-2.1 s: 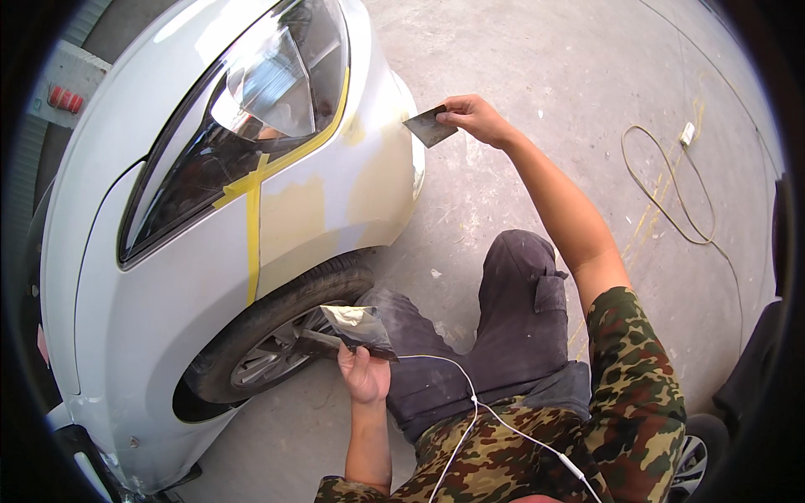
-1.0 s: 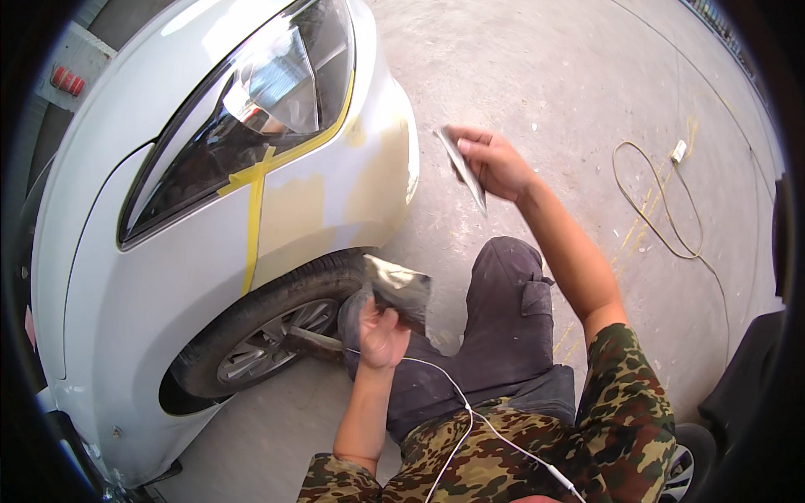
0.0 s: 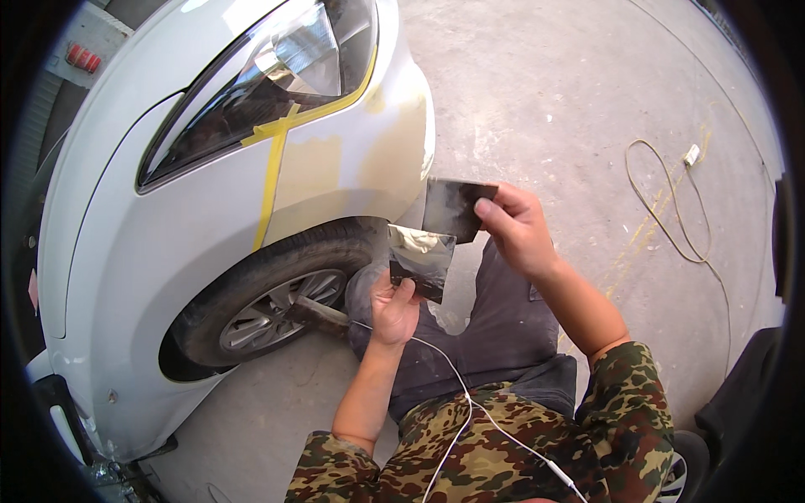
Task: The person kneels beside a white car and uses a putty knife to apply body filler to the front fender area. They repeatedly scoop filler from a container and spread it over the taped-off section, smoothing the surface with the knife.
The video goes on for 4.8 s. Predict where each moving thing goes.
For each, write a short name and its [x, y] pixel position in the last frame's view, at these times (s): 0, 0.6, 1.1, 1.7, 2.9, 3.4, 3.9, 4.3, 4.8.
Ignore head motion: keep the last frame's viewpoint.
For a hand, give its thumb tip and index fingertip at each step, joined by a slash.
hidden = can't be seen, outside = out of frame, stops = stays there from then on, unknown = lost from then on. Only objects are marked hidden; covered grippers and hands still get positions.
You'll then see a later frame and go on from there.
dark metal putty spreader: [455, 209] [482, 155] [559, 149] [503, 114] [408, 260] [186, 385] [116, 425] [129, 468] [132, 469]
metal spreader loaded with filler: [420, 260] [391, 293] [474, 231] [384, 118] [311, 245] [137, 384] [92, 449] [115, 490] hidden
left hand: [409, 284]/[408, 259] [391, 313]/[385, 284] [474, 253]/[468, 226] [386, 122]/[385, 118] [311, 248]/[312, 243] [137, 395]/[141, 391] [95, 458]/[96, 454] unknown
right hand: [477, 203]/[460, 198] [491, 156]/[490, 150] [567, 145]/[565, 143] [512, 106]/[509, 107] [410, 254]/[410, 256] [183, 379]/[187, 380] [113, 420]/[114, 420] [126, 464]/[127, 464] [130, 468]/[133, 468]

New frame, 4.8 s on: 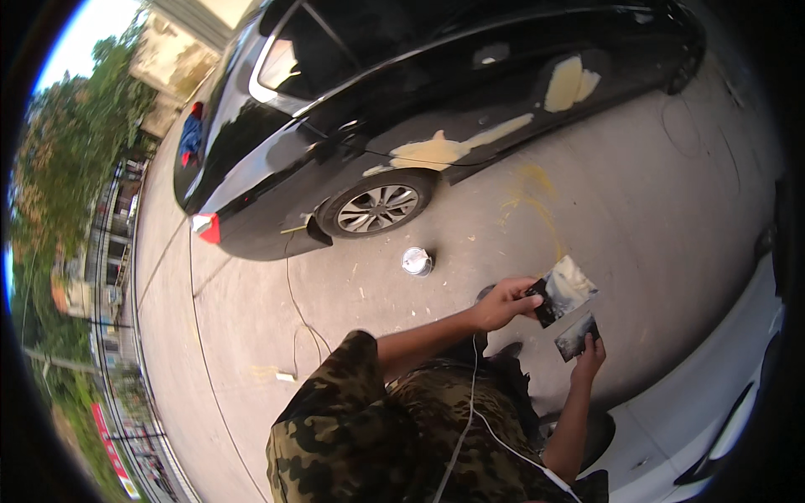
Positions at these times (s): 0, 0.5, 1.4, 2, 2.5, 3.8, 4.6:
dark metal putty spreader: [577, 338] [335, 401] [146, 228] [198, 141] [202, 143] stops
metal spreader loaded with filler: [561, 290] [210, 391] [144, 229] [187, 189] [193, 185] stops
left hand: [533, 300]/[544, 297] [208, 402]/[213, 393] [142, 235]/[144, 230] [183, 194]/[186, 192] [190, 188]/[193, 187] stops
right hand: [586, 332]/[584, 330] [338, 401]/[342, 395] [146, 227]/[146, 226] [199, 146]/[197, 144] [203, 147]/[201, 146] stops

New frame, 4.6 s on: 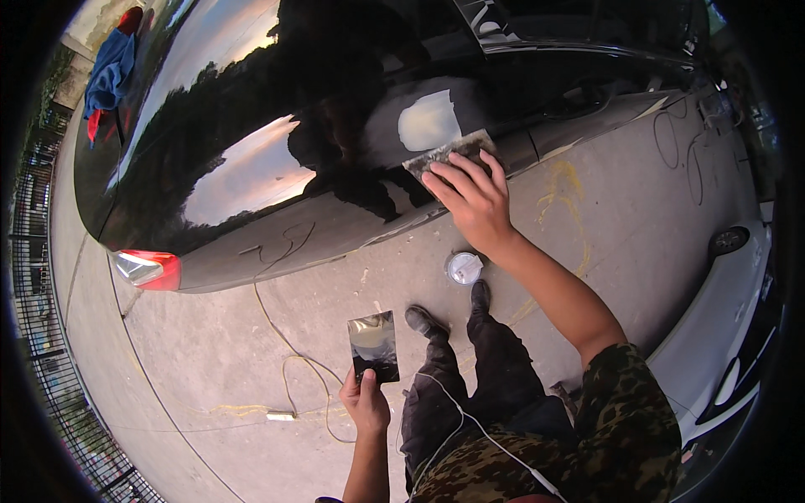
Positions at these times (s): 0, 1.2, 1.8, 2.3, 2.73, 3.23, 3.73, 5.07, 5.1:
dark metal putty spreader: [452, 157] [453, 112] [457, 160] [455, 122] [460, 149] [455, 138] [618, 349] [529, 150] [534, 153]
metal spreader loaded with filler: [374, 347] [384, 350] [385, 342] [388, 344] [384, 336] [392, 329] outside [401, 435] [406, 434]
left hand: [368, 370]/[370, 352] [379, 372]/[381, 356] [380, 363]/[383, 348] [383, 368]/[386, 351] [379, 359]/[381, 343] [389, 353]/[387, 339] outside/[429, 501] [381, 462]/[392, 440] [386, 460]/[396, 439]
right hand: [444, 192]/[429, 178] [459, 138]/[433, 126] [457, 188]/[438, 176] [451, 151]/[430, 136] [456, 178]/[438, 164] [452, 165]/[434, 152] [634, 360]/[626, 324] [518, 179]/[507, 156] [521, 188]/[511, 166]

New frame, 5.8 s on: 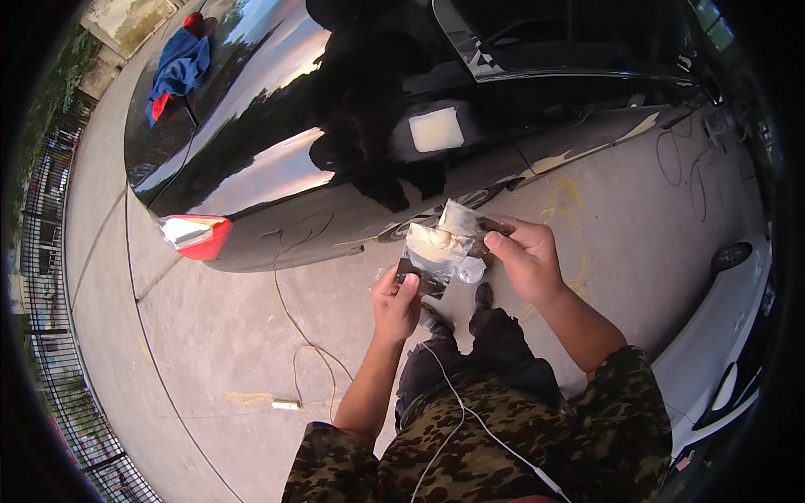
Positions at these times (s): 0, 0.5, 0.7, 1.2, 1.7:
dark metal putty spreader: [468, 226] [537, 297] [594, 330] [674, 342] [629, 282]
metal spreader loaded with filler: [430, 259] [435, 322] [519, 379] [668, 398] [577, 334]
left hand: [412, 274]/[420, 260] [417, 340]/[424, 314] [508, 401]/[511, 373] [664, 413]/[663, 396] [566, 360]/[569, 330]
right hand: [488, 236]/[470, 220] [545, 295]/[537, 286] [602, 324]/[594, 316] [678, 334]/[674, 335] [642, 276]/[634, 270]

